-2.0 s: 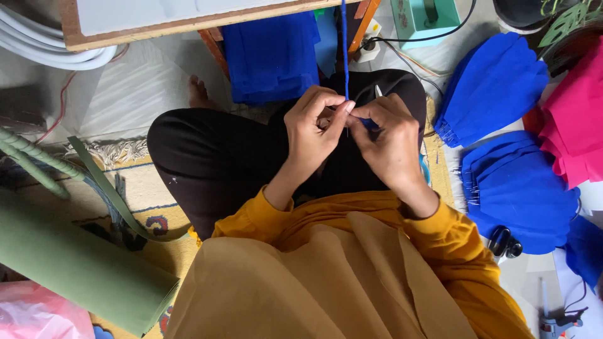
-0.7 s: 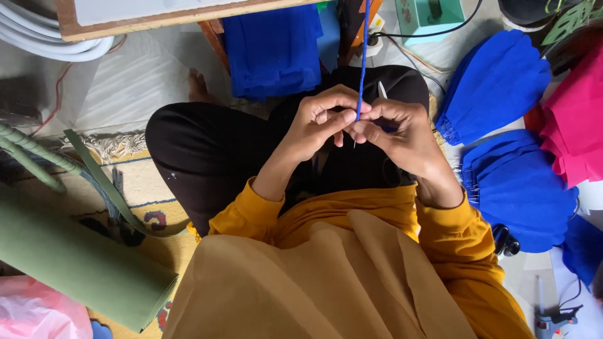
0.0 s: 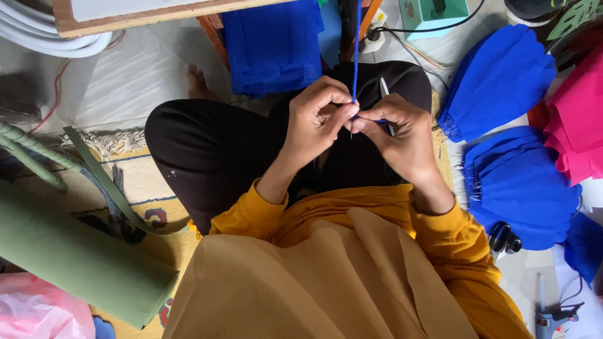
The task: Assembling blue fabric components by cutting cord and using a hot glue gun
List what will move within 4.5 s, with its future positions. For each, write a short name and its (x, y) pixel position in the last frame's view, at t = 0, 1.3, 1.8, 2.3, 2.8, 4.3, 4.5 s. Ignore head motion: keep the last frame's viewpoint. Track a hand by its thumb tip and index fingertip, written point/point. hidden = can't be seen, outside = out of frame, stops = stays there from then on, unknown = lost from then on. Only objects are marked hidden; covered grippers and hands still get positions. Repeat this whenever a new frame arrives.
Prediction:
blue fabric-wrapped wire: (356, 52) (355, 58) (351, 59) (363, 55) (361, 56) outside outside
left hand: (354, 103)/(354, 103) (358, 109)/(365, 109) (355, 106)/(357, 106) (358, 102)/(368, 102) (357, 102)/(363, 105) (301, 44)/(302, 39) (289, 32)/(291, 26)
right hand: (355, 119)/(356, 118) (359, 118)/(354, 121) (361, 116)/(357, 118) (358, 116)/(359, 117) (364, 111)/(363, 117) outside outside

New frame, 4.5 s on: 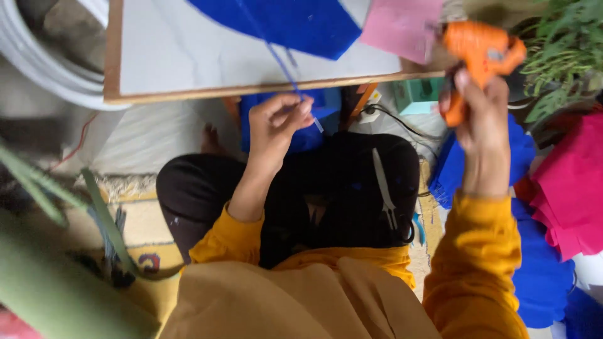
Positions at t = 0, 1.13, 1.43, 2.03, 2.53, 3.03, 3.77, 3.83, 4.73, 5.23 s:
blue fabric-wrapped wire: (270, 49) (301, 64) (301, 62) (300, 60) (299, 59) (301, 57) (279, 56) (274, 55) (297, 70) (303, 73)
orange hot glue gun: (479, 52) (401, 160) (401, 162) (403, 162) (403, 163) (406, 166) (506, 29) (501, 7) (435, 49) (435, 49)
left hand: (307, 107)/(309, 102) (323, 115)/(326, 109) (325, 115)/(327, 109) (325, 115)/(327, 110) (325, 117)/(328, 111) (327, 117)/(329, 110) (318, 119)/(318, 113) (316, 121)/(316, 115) (325, 122)/(325, 118) (326, 126)/(322, 123)
right hand: (463, 76)/(460, 70) (390, 169)/(404, 157) (390, 171)/(403, 158) (394, 172)/(406, 164) (394, 173)/(409, 165) (394, 172)/(407, 166) (484, 46)/(485, 49) (479, 26)/(482, 26) (351, 135)/(342, 117) (342, 133)/(337, 129)

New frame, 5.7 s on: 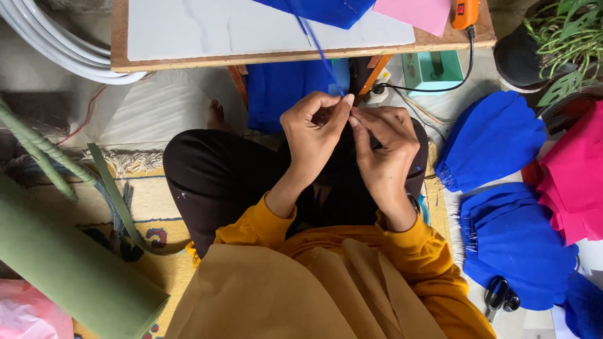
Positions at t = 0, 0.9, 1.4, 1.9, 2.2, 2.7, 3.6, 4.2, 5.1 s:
blue fabric-wrapped wire: (317, 45) (266, 45) (315, 52) (322, 57) (342, 57) (320, 58) (352, 66) (365, 67) (242, 38)
black-handled scissors: (413, 202) (413, 202) (413, 202) (413, 202) (413, 202) (400, 183) (400, 179) (409, 182) (389, 200)
left hand: (348, 96)/(345, 103) (344, 97)/(340, 111) (340, 103)/(339, 99) (339, 104)/(335, 104) (347, 104)/(344, 98) (343, 98)/(346, 90) (375, 123)/(379, 117) (383, 129)/(387, 123) (348, 109)/(351, 103)
right hand: (351, 115)/(349, 110) (355, 111)/(351, 104) (353, 123)/(348, 120) (350, 123)/(348, 118) (350, 121)/(348, 118) (406, 204)/(411, 194) (372, 222)/(405, 173) (391, 206)/(415, 177) (462, 89)/(484, 74)

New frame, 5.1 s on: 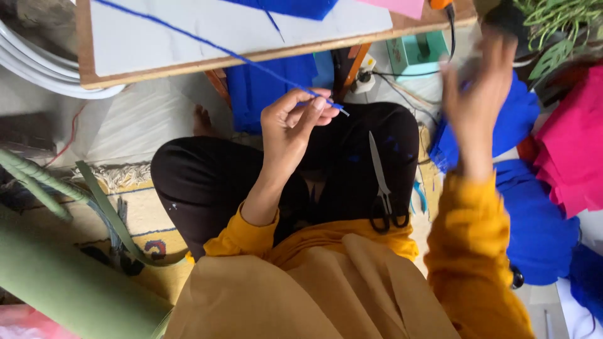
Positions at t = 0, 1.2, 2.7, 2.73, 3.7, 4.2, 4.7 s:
blue fabric-wrapped wire: (207, 42) (150, 50) (143, 43) (138, 42) (234, 44) (245, 48) (248, 49)
orange hot glue gun: (440, 3) (421, 133) (484, 14) outside outside stops
left hand: (325, 103)/(328, 97) (305, 100)/(306, 89) (300, 100)/(304, 95) (299, 100)/(304, 94) (309, 103)/(315, 93) (314, 112)/(320, 103) (315, 116)/(321, 112)
right hand: (443, 71)/(464, 54) (411, 145)/(433, 131) (466, 52)/(474, 35) (466, 35)/(474, 22) (340, 99)/(333, 103) (337, 120)/(331, 127) (338, 127)/(333, 134)

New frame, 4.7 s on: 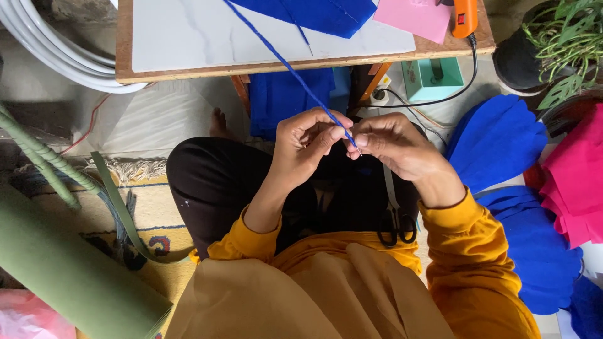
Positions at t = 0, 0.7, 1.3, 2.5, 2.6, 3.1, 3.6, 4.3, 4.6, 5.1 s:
blue fabric-wrapped wire: (283, 61) (191, 71) (202, 84) (406, 57) (436, 34) outside (296, 16) (302, 24) (292, 11) (286, 11)
blue fabric petal: (311, 13) (311, 13) (311, 13) (311, 13) outside outside (264, 17) (264, 18) (257, 18) (254, 21)
left hand: (342, 129)/(348, 126) (337, 122)/(339, 119) (333, 127)/(335, 128) (367, 57)/(359, 25) (340, 16)/outside (277, 38)/(263, 18) (274, 24)/outside (272, 26)/outside (272, 23)/outside (268, 20)/outside
right hand: (360, 141)/(355, 148) (342, 139)/(348, 148) (393, 141)/(387, 157) (413, 105)/(418, 95) (427, 91)/(429, 80) (395, 72)/(390, 51) (350, 79)/(341, 62) (352, 77)/(345, 54) (357, 25)/(337, 17) (300, 28)/(294, 29)

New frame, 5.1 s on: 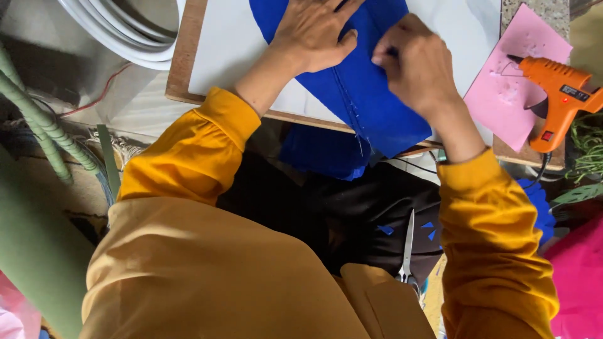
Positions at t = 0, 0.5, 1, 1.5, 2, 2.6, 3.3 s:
blue fabric-wrapped wire: (379, 33) (399, 56) (401, 68) (382, 65) (382, 65) (386, 68) (390, 75)
left hand: (349, 30)/outside (354, 29)/(358, 1) (356, 31)/outside (352, 40)/outside (351, 41)/outside (352, 42)/(368, 3) (349, 25)/(339, 25)
right hand: (389, 62)/(382, 63) (409, 236)/(407, 234) (443, 141)/(450, 127) (426, 159)/(425, 144) (433, 158)/(435, 150) (420, 159)/(425, 149) (413, 159)/(427, 148)

